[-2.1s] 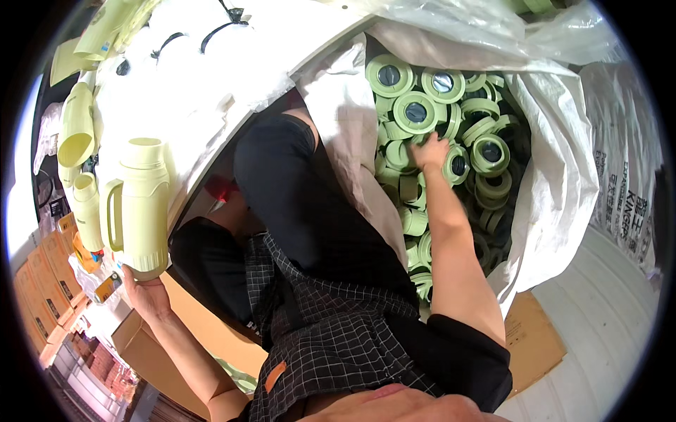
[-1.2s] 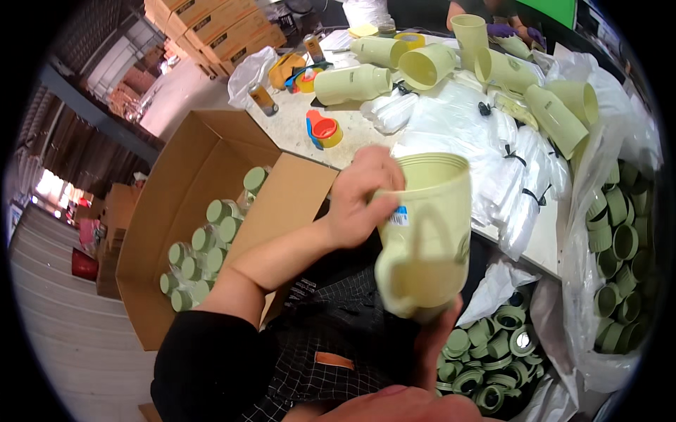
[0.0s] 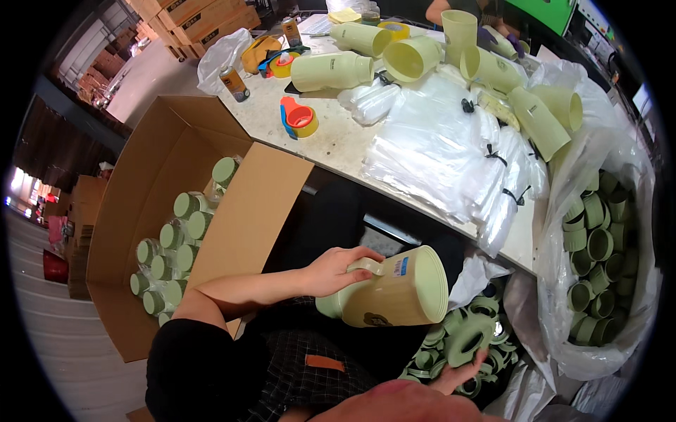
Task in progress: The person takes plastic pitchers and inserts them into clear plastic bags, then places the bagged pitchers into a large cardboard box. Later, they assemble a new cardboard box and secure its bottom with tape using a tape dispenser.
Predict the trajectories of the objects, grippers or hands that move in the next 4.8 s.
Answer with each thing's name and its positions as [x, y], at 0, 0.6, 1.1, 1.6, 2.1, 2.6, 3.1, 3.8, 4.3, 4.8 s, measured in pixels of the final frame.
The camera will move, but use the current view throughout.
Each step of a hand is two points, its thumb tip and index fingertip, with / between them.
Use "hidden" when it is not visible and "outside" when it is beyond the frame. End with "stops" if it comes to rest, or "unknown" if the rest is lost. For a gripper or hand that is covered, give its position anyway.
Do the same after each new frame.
pale green plastic pitcher: [389, 290] [387, 299] [376, 299] [389, 296] [388, 289] [395, 287] [395, 287] [322, 217] [182, 208] hidden
green ribbed cup cap: [328, 303] hidden hidden hidden [326, 289] [330, 288] [330, 288] [322, 289] [168, 196] hidden
green ring-shaped pitcher base: [468, 339] [488, 300] [423, 300] [430, 291] [436, 286] [442, 284] [442, 284] [313, 160] hidden hidden
clear plastic bag: hidden hidden hidden hidden [429, 192] [451, 209] [452, 243] [320, 200] [183, 212] hidden
left hand: [374, 275]/[382, 258] [365, 278]/[380, 261] [363, 288]/[375, 265] [361, 313]/[375, 269] [441, 213]/[442, 203] [454, 180]/[453, 194] [441, 228]/[436, 225] [285, 255]/[284, 233] [150, 232]/[153, 236] [282, 119]/[278, 96]
right hand: [480, 348]/[484, 336] [481, 321]/[499, 297] [401, 329]/[427, 296] [421, 296]/[440, 274] [438, 280]/[446, 255] [448, 234]/[453, 234] [494, 270]/[496, 265] [322, 300]/[340, 261] [291, 282]/[290, 253] [347, 277]/[352, 265]

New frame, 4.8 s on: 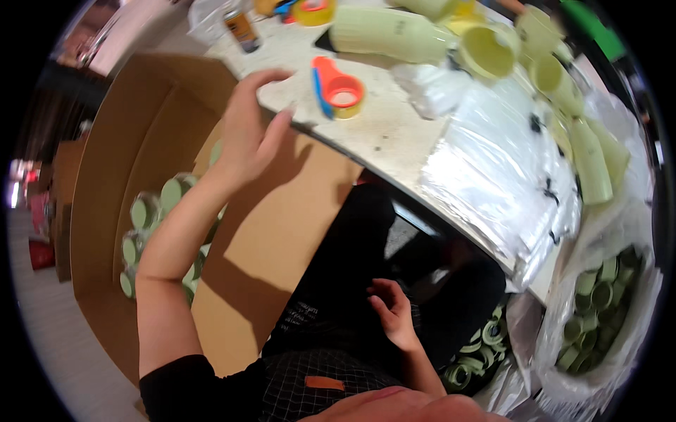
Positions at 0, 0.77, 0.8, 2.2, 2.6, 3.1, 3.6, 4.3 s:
pale green plastic pitcher: [389, 35] [395, 111] [394, 111] [441, 319] [453, 315] [438, 340] [436, 330] [440, 325]
green ribbed cup cap: hidden [425, 331] [423, 330] hidden hidden [381, 354] [377, 349] [384, 347]
left hand: [279, 107]/[271, 71] [340, 99]/[328, 79] [340, 100]/[328, 81] [461, 260]/[455, 243] [416, 319]/[428, 287] [420, 328]/[429, 308] [420, 320]/[429, 302] [422, 315]/[430, 296]
right hand: [372, 297]/[375, 281] [436, 328]/[440, 326] [432, 326]/[438, 323] [421, 345]/[428, 347] [404, 357]/[415, 364] [407, 356]/[413, 369] [420, 354]/[421, 363] [467, 338]/[467, 328]

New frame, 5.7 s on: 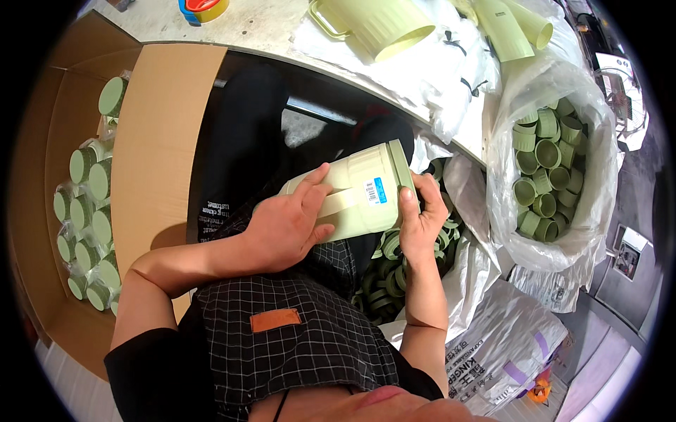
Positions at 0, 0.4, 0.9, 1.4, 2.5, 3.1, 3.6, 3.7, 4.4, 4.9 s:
pale green plastic pitcher: [343, 197] [330, 208] [338, 193] [329, 190] [342, 182] [342, 182] [317, 158] [293, 137] [84, 161] [75, 156]
pale green plastic pitcher: [375, 21] [375, 21] [375, 21] outside outside stops
green ribbed cup cap: hidden hidden [267, 213] [270, 210] hidden hidden hidden hidden [73, 151] hidden
green ring-shaped pitcher base: [402, 181] [385, 208] [399, 180] [389, 177] [386, 173] [386, 173] [359, 122] [313, 85] hidden hidden
clear plastic bag: hidden hidden hidden hidden [410, 100] [413, 129] [330, 149] [295, 128] [86, 163] [75, 154]
left hand: [328, 230]/[326, 192] [301, 200]/[310, 164] [385, 113]/[403, 102] outside [409, 93]/[406, 104] [401, 104]/[393, 107] [260, 189]/[250, 148] [238, 188]/[229, 157] [77, 187]/[78, 188] [80, 151]/[69, 143]
right hand: [400, 188]/[404, 174] [375, 227]/[389, 192] [415, 174]/[401, 156] [403, 176]/[398, 158] [404, 109]/[409, 105] [440, 148]/[441, 149] [313, 216]/[322, 191] [287, 225]/[289, 194] [265, 211]/[258, 190] [514, 62]/[522, 73]

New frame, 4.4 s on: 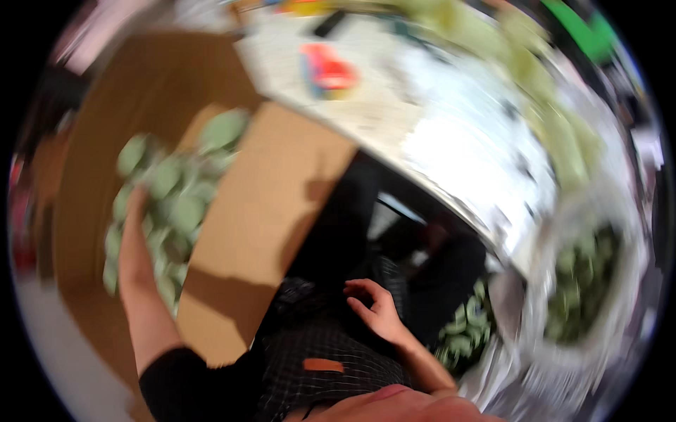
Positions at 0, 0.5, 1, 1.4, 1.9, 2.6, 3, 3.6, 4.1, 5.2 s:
pale green plastic pitcher: [561, 151] [560, 146] [489, 257] [357, 273] [358, 237] [412, 301] [439, 272] [435, 283] [423, 285] [413, 304]
green ribbed cup cap: hidden hidden hidden [434, 296] [435, 291] [425, 310] [430, 301] [386, 298] [346, 294] [343, 307]
green ring-shaped pitcher base: hidden hidden hidden hidden hidden hidden hidden hidden [452, 301] [467, 294]
left hand: [129, 193]/[129, 194] [150, 168]/[140, 153] [448, 177]/[444, 160] [383, 242]/[381, 232] [354, 218]/[356, 208] [362, 239]/[367, 238] [412, 227]/[412, 224] [427, 301]/[456, 258] [406, 285]/[426, 263] [403, 342]/[415, 304]
right hand: [347, 301]/[345, 281] [558, 174]/[563, 183] [505, 231]/[499, 223] [429, 301]/[435, 299] [433, 299]/[440, 304] [458, 346]/[481, 316] [467, 323]/[467, 293] [460, 288]/[476, 278] [451, 301]/[457, 300] [468, 299]/[465, 283]

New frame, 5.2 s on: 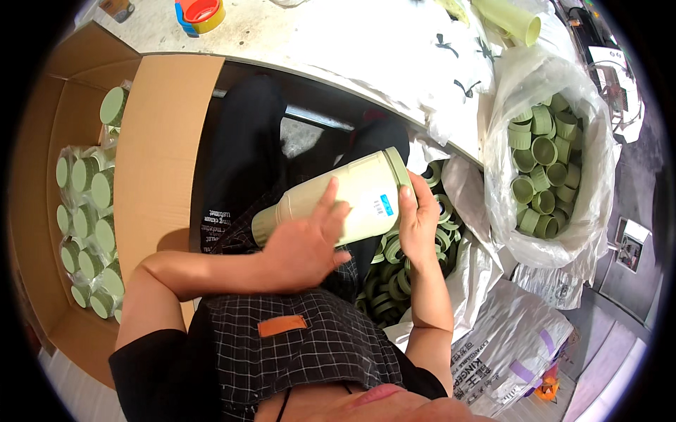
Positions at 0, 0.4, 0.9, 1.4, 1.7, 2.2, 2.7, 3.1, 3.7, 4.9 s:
pale green plastic pitcher: [338, 206] [340, 205] [335, 196] [339, 181] [339, 181] [339, 181] [137, 105] [86, 140] hidden hidden
pale green plastic pitcher: hidden [486, 56] [486, 56] [486, 56] [486, 56] [486, 56] [486, 56] [486, 56] [490, 60] [315, 197]
green ribbed cup cap: [265, 227] [264, 222] [264, 216] [268, 212] [268, 212] [268, 212] [184, 191] [74, 132] hidden hidden
green ring-shaped pitcher base: [400, 181] [394, 184] [403, 175] [407, 159] [407, 159] [407, 159] [80, 55] hidden hidden hidden
clear plastic bag: hidden hidden [395, 71] [395, 93] [387, 97] [389, 130] [124, 103] [88, 143] hidden hidden
left hand: [336, 253]/[337, 205] [322, 232]/[325, 187] [397, 85]/[398, 82] [395, 74]/[392, 87] [397, 100]/[392, 112] [346, 141]/[351, 108] [136, 183]/[129, 165] [96, 159]/[98, 160] [245, 68]/[249, 38] [267, 157]/[272, 148]
right hand: [401, 187]/[397, 172] [393, 201]/[392, 180] [416, 180]/[402, 148] [398, 116]/[404, 112] [395, 130]/[398, 128] [393, 190]/[395, 179] [221, 234]/[202, 170] [230, 237]/[218, 214] [460, 46]/[494, 45] [354, 251]/[374, 253]

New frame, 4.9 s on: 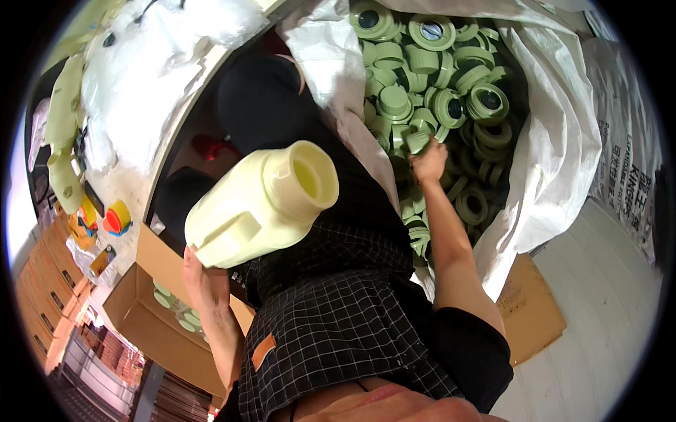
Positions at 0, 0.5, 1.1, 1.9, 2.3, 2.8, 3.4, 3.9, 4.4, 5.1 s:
pale green plastic pitcher: [261, 208] [250, 224] [184, 234] [247, 182] [268, 200] [255, 206] [242, 238] [246, 225] [234, 218] [234, 219]
green ribbed cup cap: [418, 142] [296, 173] [262, 237] [266, 248] hidden hidden hidden [232, 274] [220, 274] [219, 265]
green ring-shaped pitcher base: hidden hidden hidden hidden [357, 116] [335, 114] [244, 200] [226, 176] [242, 160] [247, 170]
left hand: [193, 247]/[199, 227] [200, 249]/[210, 234] [131, 276]/[129, 268] [210, 222]/[199, 194] [225, 234]/[221, 205] [223, 240]/[209, 215] [222, 259]/[216, 225] [267, 250]/[227, 219] [151, 186]/[121, 182] [150, 84]/[149, 84]
right hand: [411, 154]/[433, 137] [294, 217]/[288, 145] [330, 171]/[341, 139] [461, 204]/[465, 190] [370, 105]/[376, 90] [320, 154]/[320, 118] [254, 265]/[225, 217] [219, 213]/[209, 171] [206, 157]/[192, 127] [193, 151]/[175, 126]

